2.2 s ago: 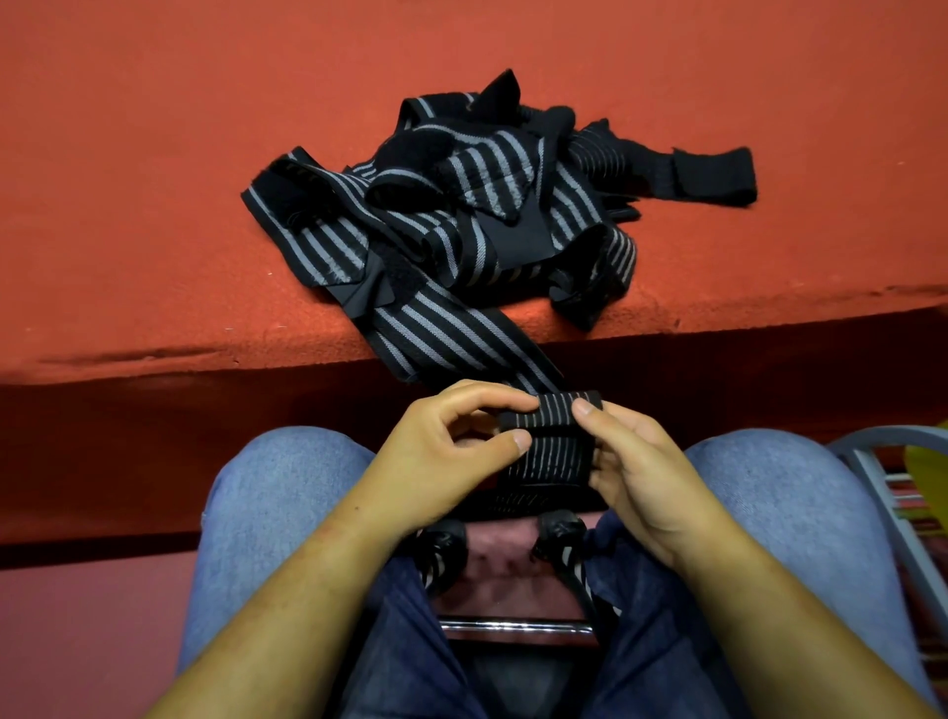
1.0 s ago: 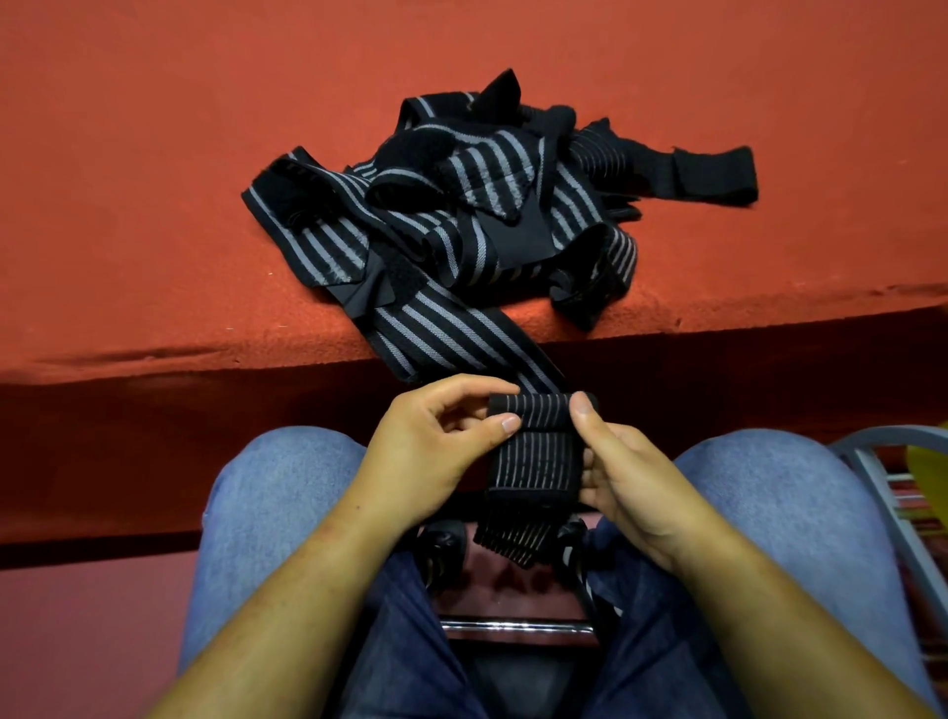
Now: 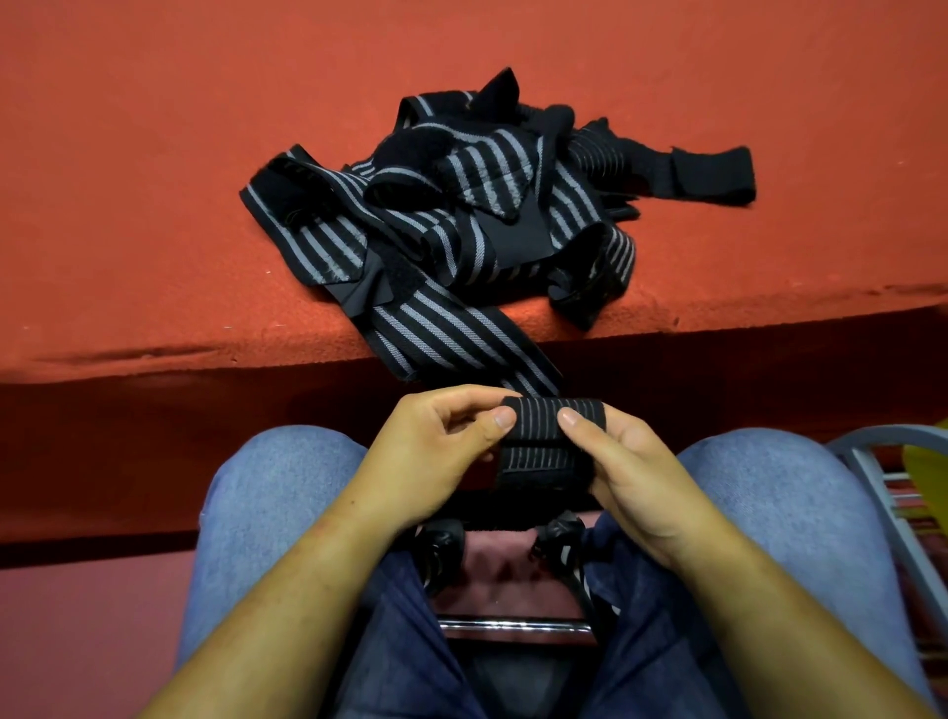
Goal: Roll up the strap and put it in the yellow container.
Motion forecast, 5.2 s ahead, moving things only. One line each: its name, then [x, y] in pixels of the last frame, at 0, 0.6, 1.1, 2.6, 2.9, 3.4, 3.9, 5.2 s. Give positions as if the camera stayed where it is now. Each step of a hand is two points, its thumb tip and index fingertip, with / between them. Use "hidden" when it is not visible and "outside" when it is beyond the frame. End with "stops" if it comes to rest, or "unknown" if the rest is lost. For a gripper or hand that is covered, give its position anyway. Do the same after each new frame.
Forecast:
left hand: [505, 414]/[520, 401] [524, 428]/[529, 416] [513, 421]/[522, 391] stops
right hand: [558, 407]/[536, 411] [562, 402]/[540, 410] [581, 394]/[528, 415] [561, 409]/[537, 406] [564, 408]/[540, 405] [576, 394]/[522, 413] [574, 397]/[522, 418] [555, 405]/[533, 408]

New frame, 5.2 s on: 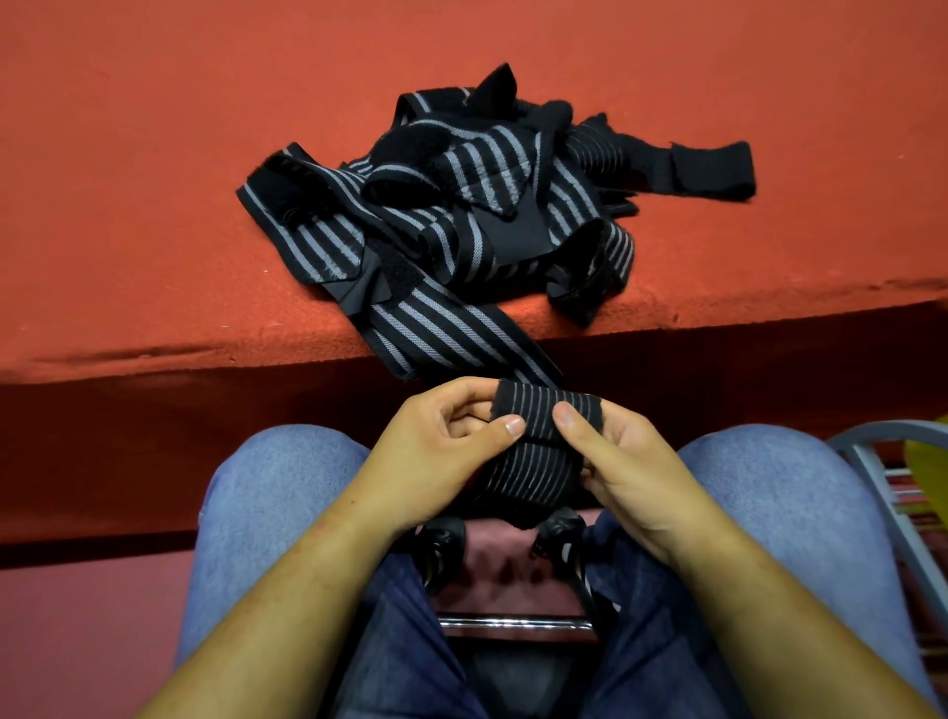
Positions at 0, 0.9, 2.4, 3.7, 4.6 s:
left hand: [516, 423]/[523, 399] [514, 435]/[523, 383] [539, 470]/[552, 453] [518, 408]/[525, 391] [525, 412]/[527, 390]
right hand: [554, 403]/[532, 406] [577, 389]/[523, 406] [580, 400]/[565, 373] [553, 422]/[538, 387] [558, 406]/[530, 402]

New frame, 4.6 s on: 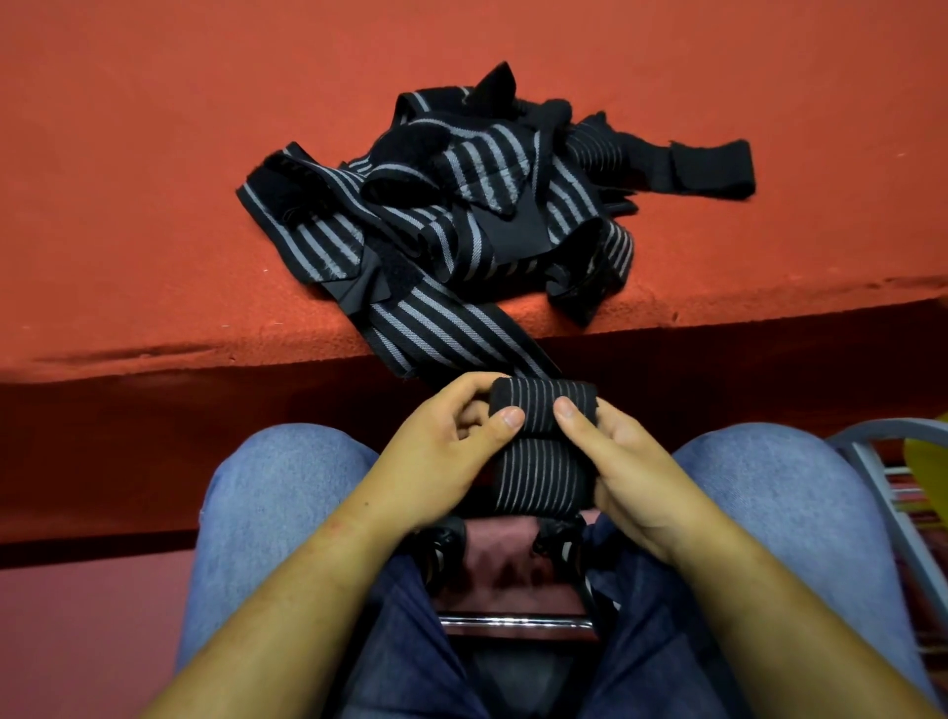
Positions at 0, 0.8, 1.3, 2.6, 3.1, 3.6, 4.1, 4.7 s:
black strap with thin stripes: [541, 434] [554, 441] [548, 455] [547, 431] [547, 422] [571, 410] [866, 316] outside
left hand: [524, 411]/[526, 389] [541, 434]/[530, 365] [541, 432]/[529, 368] [522, 445]/[539, 391] [534, 424]/[532, 387] [545, 429]/[546, 381] [796, 345]/[827, 279] outside
right hand: [556, 405]/[529, 401] [562, 395]/[529, 401] [550, 414]/[534, 415] [559, 389]/[535, 406] [532, 454]/[541, 403] [558, 429]/[564, 388] [842, 361]/[826, 303] outside

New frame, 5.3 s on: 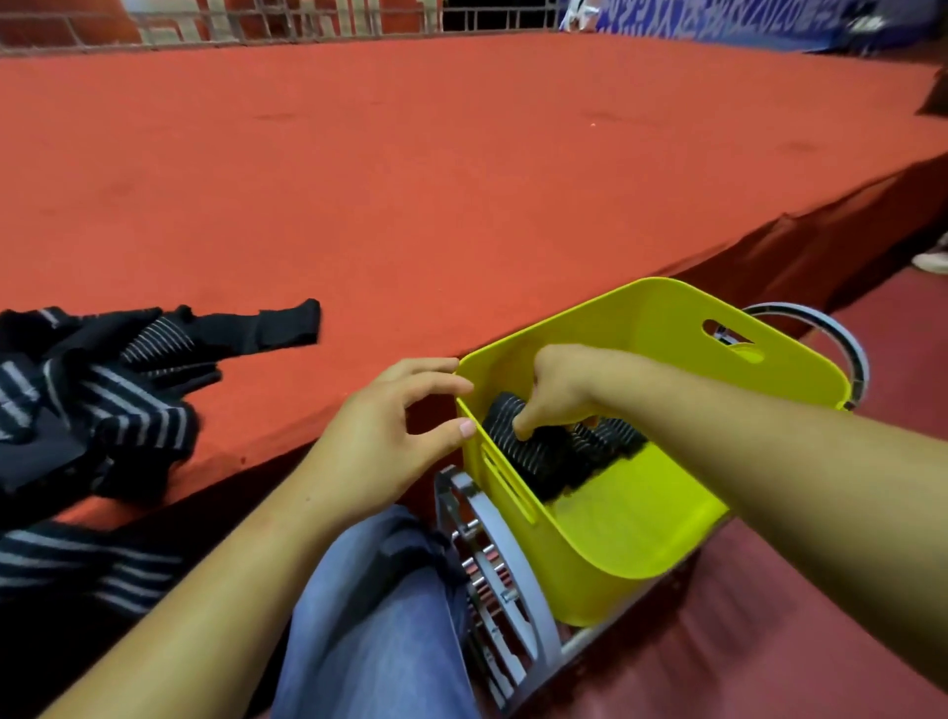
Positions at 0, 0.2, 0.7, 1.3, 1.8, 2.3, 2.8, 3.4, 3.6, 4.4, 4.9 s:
black strap with thin stripes: [514, 430] [504, 436] [539, 483] [548, 456] hidden hidden hidden hidden hidden hidden hidden
black strap with thin stripes: [204, 335] [204, 335] [204, 335] [204, 335] [204, 335] [204, 335] [168, 342] [205, 341] [213, 345] [194, 337] [209, 340]
pile of black and grey striped straps: [74, 422] [74, 422] [74, 422] [74, 422] [74, 422] outside outside outside outside outside outside
left hand: [470, 425]/[473, 390] [471, 423]/[472, 389] [473, 421]/[474, 388] [468, 423]/[468, 382] [273, 434]/[280, 391] [98, 467]/[82, 448] outside outside [0, 463]/outside outside outside
right hand: [514, 431]/[547, 417] [495, 444]/[526, 422] [501, 450]/[509, 439] [497, 416]/[522, 423] [352, 362]/[360, 387] [190, 401]/[182, 369] [149, 384]/[160, 321] [215, 304]/[192, 312] [206, 317]/[191, 316] [257, 339]/[237, 337] [276, 306]/[258, 286]

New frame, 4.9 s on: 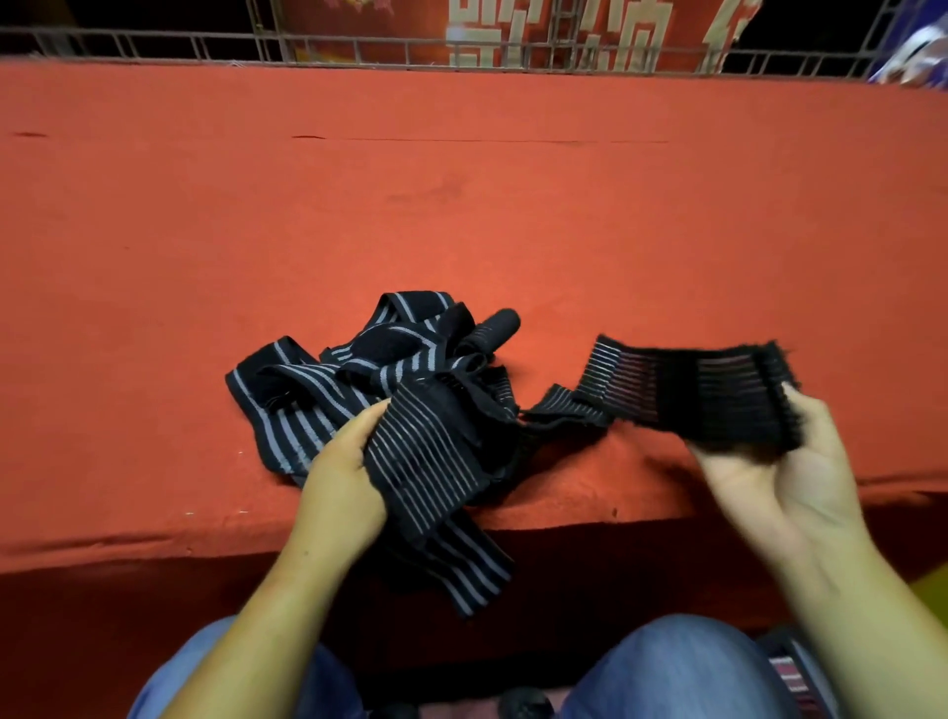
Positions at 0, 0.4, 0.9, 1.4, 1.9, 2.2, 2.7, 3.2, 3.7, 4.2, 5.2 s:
black strap with thin stripes: [667, 393] [628, 464] [539, 486] [580, 474] [685, 461] [720, 460] [723, 490] [726, 520] [729, 550] [581, 536] [577, 622]
pile of black and grey striped straps: [363, 385] [367, 389] [386, 411] [385, 416] [379, 411] [377, 412] [377, 407] [376, 402] [376, 397] [378, 379] [388, 392]
left hand: [402, 439]/[418, 392] [425, 452]/[437, 417] [503, 480]/[530, 447] [543, 487]/[530, 454] [528, 462]/[511, 454] [525, 469]/[520, 424] unknown
right hand: [756, 382]/[740, 354] [650, 467]/[616, 433] [580, 489]/[537, 470] [613, 459]/[585, 461] [808, 430]/[741, 439] [814, 445]/[795, 454] unknown

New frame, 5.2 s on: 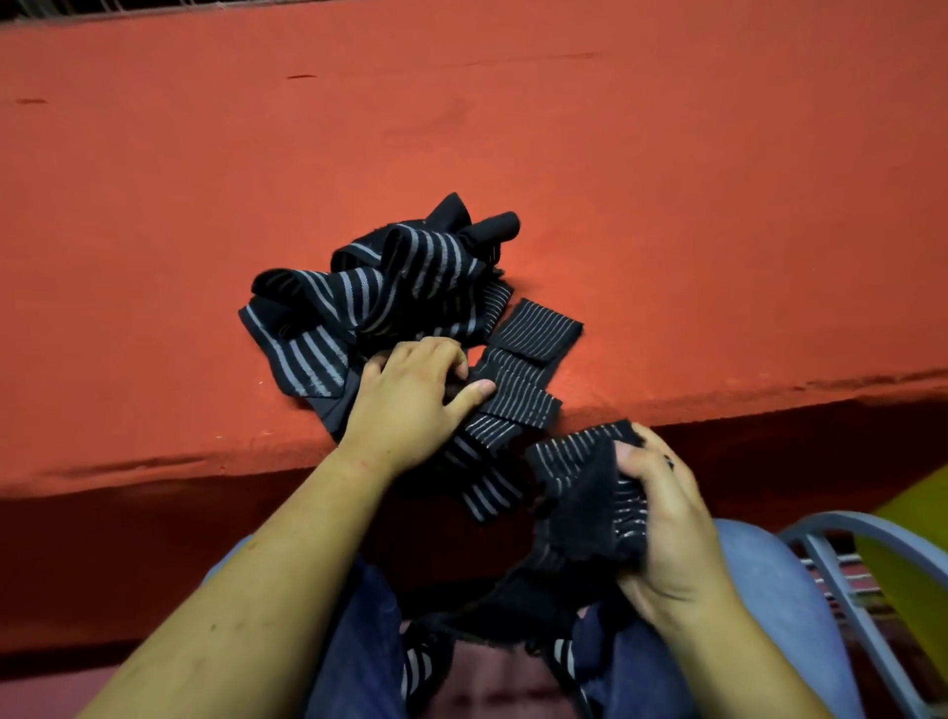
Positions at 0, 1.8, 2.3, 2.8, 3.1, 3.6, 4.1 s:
black strap with thin stripes: [585, 511] [493, 531] [473, 511] [433, 560] [540, 543] [526, 565] [511, 508]
pile of black and grey striped straps: [393, 311] [395, 339] stops
right hand: [597, 447]/[589, 433] [613, 460]/[553, 475] [530, 529]/[518, 495] [589, 472]/[567, 460] [579, 478]/[551, 482] [546, 500]/[528, 509] [543, 495]/[526, 505]

